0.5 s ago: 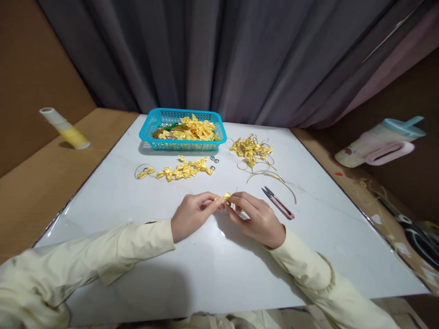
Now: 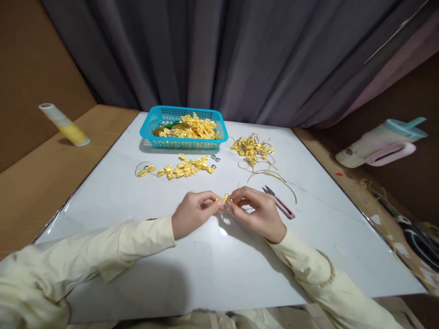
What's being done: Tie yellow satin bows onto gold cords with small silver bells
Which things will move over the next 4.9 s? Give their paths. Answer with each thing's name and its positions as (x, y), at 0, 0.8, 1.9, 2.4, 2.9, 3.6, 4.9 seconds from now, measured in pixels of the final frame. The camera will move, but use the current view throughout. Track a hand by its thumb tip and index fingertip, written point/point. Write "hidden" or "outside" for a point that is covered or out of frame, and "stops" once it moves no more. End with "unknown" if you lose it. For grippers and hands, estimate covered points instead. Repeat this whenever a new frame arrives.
yellow satin bow with silver bell: (224, 199) (226, 196) (227, 198) (231, 203) (231, 203) (233, 210) (231, 211)
right hand: (231, 203)/(230, 203) (230, 204)/(228, 203) (241, 220)/(223, 215) (239, 216)/(226, 208) (234, 223)/(237, 223) (234, 205)/(236, 212) (232, 224)/(235, 219)

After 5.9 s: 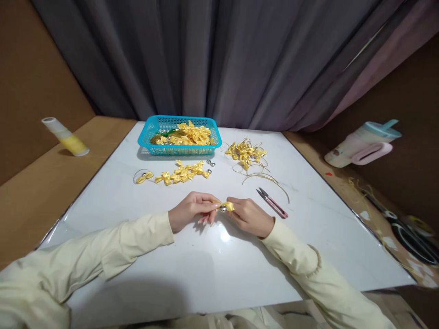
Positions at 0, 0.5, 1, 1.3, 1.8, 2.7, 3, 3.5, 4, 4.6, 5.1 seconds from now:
yellow satin bow with silver bell: (227, 207) (228, 212) (224, 213) (223, 210) (223, 212) (221, 198) (221, 197) (222, 203) (219, 200) (218, 202) (219, 198)
left hand: (221, 205)/(222, 211) (225, 212)/(225, 216) (222, 209)/(222, 215) (227, 215)/(225, 219) (228, 217)/(223, 222) (221, 201)/(224, 196) (220, 198)/(221, 195) (222, 198)/(222, 197) (221, 197)/(220, 208) (218, 197)/(216, 208) (216, 196)/(214, 207)
right hand: (225, 209)/(227, 217) (226, 212)/(230, 221) (229, 216)/(233, 219) (228, 213)/(234, 219) (228, 213)/(235, 222) (223, 206)/(223, 211) (250, 183)/(248, 189) (224, 196)/(227, 202) (225, 193)/(224, 200) (221, 196)/(220, 203) (219, 206)/(219, 199)

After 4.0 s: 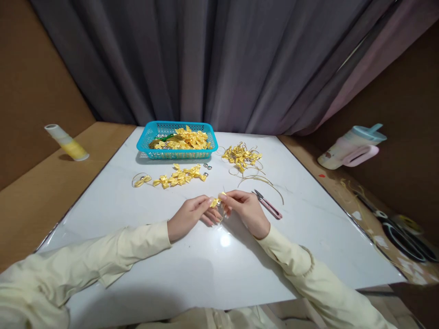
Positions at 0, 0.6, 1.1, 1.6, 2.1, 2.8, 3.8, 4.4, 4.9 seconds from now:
left hand: (217, 199)/(217, 210) (214, 199)/(212, 210) (212, 198)/(211, 209) (209, 197)/(208, 206) (214, 204)/(215, 211) (215, 203)/(216, 202) (213, 197)/(212, 203) (214, 198)/(215, 203) (215, 202)/(214, 206)
right hand: (221, 195)/(220, 202) (217, 198)/(216, 204) (215, 207)/(215, 201) (218, 208)/(219, 205) (213, 209)/(211, 206) (218, 200)/(212, 197) (222, 202)/(219, 202) (217, 204)/(215, 216) (218, 205)/(219, 218)

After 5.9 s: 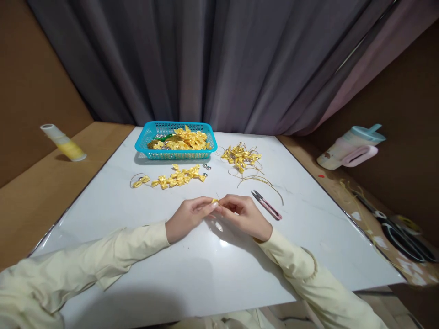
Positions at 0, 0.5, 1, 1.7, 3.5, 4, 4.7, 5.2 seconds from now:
yellow satin bow with silver bell: (215, 202) (219, 212) (216, 209) (215, 214) stops
gold cord: (256, 217) (256, 217) (256, 217) (256, 217) (256, 217) (256, 217) (244, 214) (235, 211)
left hand: (217, 204)/(220, 207) (219, 205)/(218, 212) (216, 204)/(215, 200) (212, 209)/(218, 213) outside/(212, 321) unknown
right hand: (216, 207)/(216, 211) (224, 203)/(223, 209) (222, 188)/(223, 192) (229, 172)/(226, 174) outside unknown

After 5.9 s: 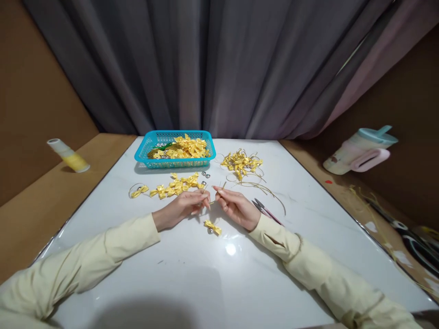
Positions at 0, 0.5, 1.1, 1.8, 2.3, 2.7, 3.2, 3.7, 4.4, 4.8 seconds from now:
gold cord: (215, 200) (209, 223) (210, 230) (208, 234) (206, 233) (206, 238) (209, 228) (210, 231) (208, 237) (209, 238)
left hand: (207, 197)/(208, 209) (205, 221)/(199, 233) (207, 237)/(201, 246) (206, 239)/(202, 247) (204, 240)/(200, 249) (205, 243)/(203, 251) (208, 229)/(206, 243) (207, 231)/(204, 241) (206, 239)/(207, 251) (207, 241)/(204, 256)
right hand: (220, 193)/(213, 189) (215, 221)/(213, 221) (217, 231)/(214, 226) (209, 222)/(208, 226) (206, 230)/(210, 245) (208, 236)/(208, 240) (212, 230)/(211, 236) (215, 234)/(209, 236) (213, 237)/(209, 244) (211, 234)/(213, 248)

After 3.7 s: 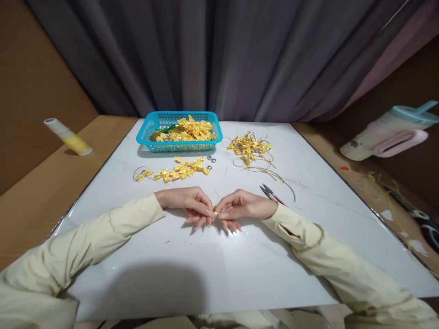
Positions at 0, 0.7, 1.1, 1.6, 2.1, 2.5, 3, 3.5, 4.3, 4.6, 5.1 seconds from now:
yellow satin bow with silver bell: (215, 211) (215, 211) (215, 211) (215, 211) (215, 211) (215, 211) (215, 211) (219, 210) (221, 205) stops
gold cord: (215, 215) (214, 220) (215, 222) (214, 224) (216, 208) (220, 200) (226, 213) (225, 216) (227, 210) stops
left hand: (213, 215)/(210, 225) (213, 222)/(213, 234) (213, 225)/(210, 239) (212, 226)/(207, 239) (217, 209)/(213, 222) (223, 199)/(219, 212) (217, 213)/(209, 208) (220, 216)/(212, 217) (222, 202)/(219, 211) (220, 201)/(216, 215) (223, 204)/(218, 213)
right hand: (221, 218)/(215, 220) (219, 221)/(215, 228) (217, 218)/(219, 231) (217, 227)/(211, 231) (219, 209)/(215, 214) (223, 198)/(218, 207) (234, 210)/(228, 217) (232, 215)/(223, 222) (232, 206)/(227, 213) stops

